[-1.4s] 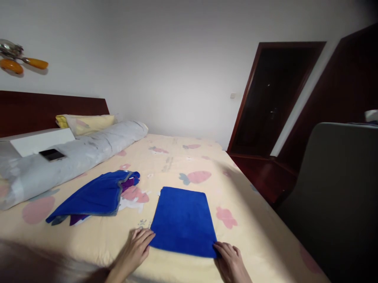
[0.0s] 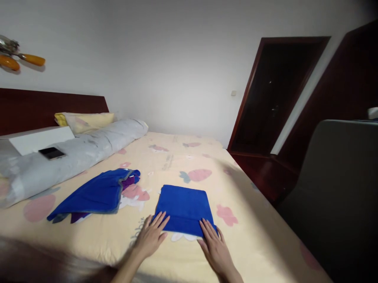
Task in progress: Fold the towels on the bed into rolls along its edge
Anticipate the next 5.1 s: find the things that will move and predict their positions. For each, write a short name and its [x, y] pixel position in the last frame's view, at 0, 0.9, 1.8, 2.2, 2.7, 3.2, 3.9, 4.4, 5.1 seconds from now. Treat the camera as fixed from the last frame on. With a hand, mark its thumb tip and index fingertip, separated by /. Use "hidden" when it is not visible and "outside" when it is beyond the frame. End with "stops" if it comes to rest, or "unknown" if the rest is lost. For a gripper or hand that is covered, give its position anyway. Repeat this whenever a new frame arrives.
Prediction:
left hand: [164, 232]/[170, 216] [152, 221]/[158, 218] [174, 230]/[179, 213] [156, 225]/[166, 212] [152, 221]/[158, 215] [165, 222]/[172, 205] [154, 224]/[164, 210] [156, 205]/[156, 203] [162, 210]/[169, 199]
right hand: [200, 240]/[200, 222] [216, 226]/[212, 223] [188, 231]/[188, 214] [210, 229]/[206, 216] [213, 223]/[210, 222] [197, 219]/[194, 208] [209, 225]/[205, 213] [207, 206]/[207, 205] [195, 213]/[193, 200]

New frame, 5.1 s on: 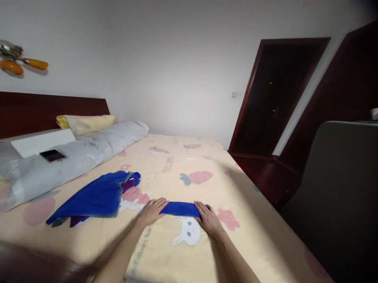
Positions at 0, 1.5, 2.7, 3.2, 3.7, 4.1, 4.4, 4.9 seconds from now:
blue towel: [181, 208] [231, 195] [280, 239] stops
blue towel: [95, 197] [95, 197] [93, 196] [92, 191] [151, 223] [168, 238] [168, 238] [178, 241]
left hand: [162, 213]/[169, 202] [180, 250]/[185, 238] [117, 203]/[111, 199] [90, 195]/[92, 194] [186, 210]/[188, 214] [199, 269]/[200, 259] [200, 246]/[190, 258] [173, 217]/[164, 227]
right hand: [195, 217]/[194, 203] [245, 173]/[242, 167] unknown

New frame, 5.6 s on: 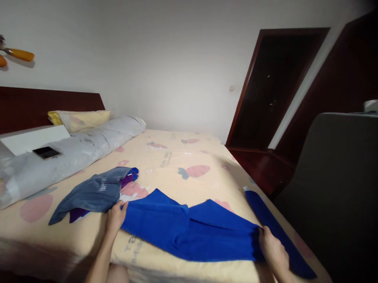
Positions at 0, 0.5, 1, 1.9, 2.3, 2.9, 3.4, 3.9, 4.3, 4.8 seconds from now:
blue towel: [188, 231] [188, 236] [189, 230] [188, 221] stops
left hand: [125, 203]/[125, 207] [147, 198]/[145, 195] [142, 184]/[140, 185] [139, 204]/[138, 195] [113, 229]/[110, 228] [118, 223]/[120, 215] [138, 212]/[138, 203] [142, 214]/[142, 204] [158, 217]/[157, 202] [159, 194]/[159, 187]
right hand: [258, 227]/[257, 233] [224, 203]/[223, 202] [234, 195]/[232, 196] [241, 214]/[246, 210] [265, 240]/[267, 237] [246, 206]/[243, 204] [233, 196]/[233, 196] [234, 193]/[238, 187] [218, 198]/[221, 190] [211, 202]/[212, 194]

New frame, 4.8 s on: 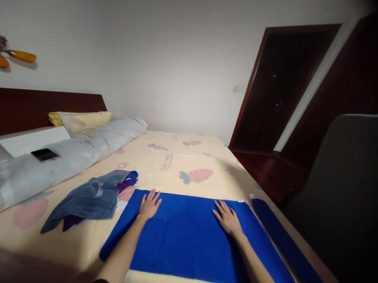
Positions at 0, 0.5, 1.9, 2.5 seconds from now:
left hand: [159, 200]/[159, 192] [183, 223]/[185, 209] [126, 247]/[128, 230] [140, 232]/[138, 217]
right hand: [214, 211]/[216, 202] [184, 223]/[185, 210] unknown

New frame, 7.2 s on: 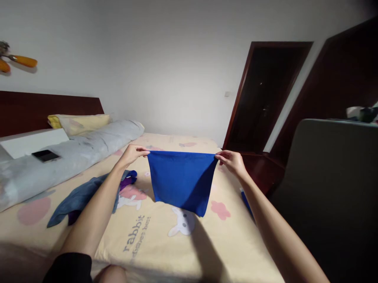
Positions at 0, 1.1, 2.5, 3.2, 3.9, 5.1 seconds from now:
blue towel: [181, 179] [177, 194] [176, 217] stops
right hand: [213, 155]/[215, 156] [210, 209]/[210, 213] [198, 193]/[195, 192] [198, 193]/[196, 188] [190, 195]/[195, 188] unknown

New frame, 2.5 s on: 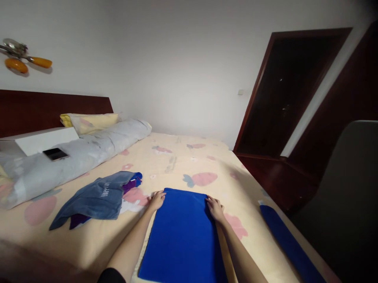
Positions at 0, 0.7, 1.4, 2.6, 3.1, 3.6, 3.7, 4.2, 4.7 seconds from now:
left hand: [164, 197]/[167, 194] [164, 193]/[167, 189] [170, 199]/[169, 190] [151, 264]/[158, 245] [141, 280]/[153, 262] [143, 254]/[149, 252] [146, 245]/[151, 245] [157, 242]/[166, 229] [154, 254]/[162, 235]
right hand: [208, 202]/[204, 200] [208, 202]/[206, 196] [199, 203]/[204, 196] unknown

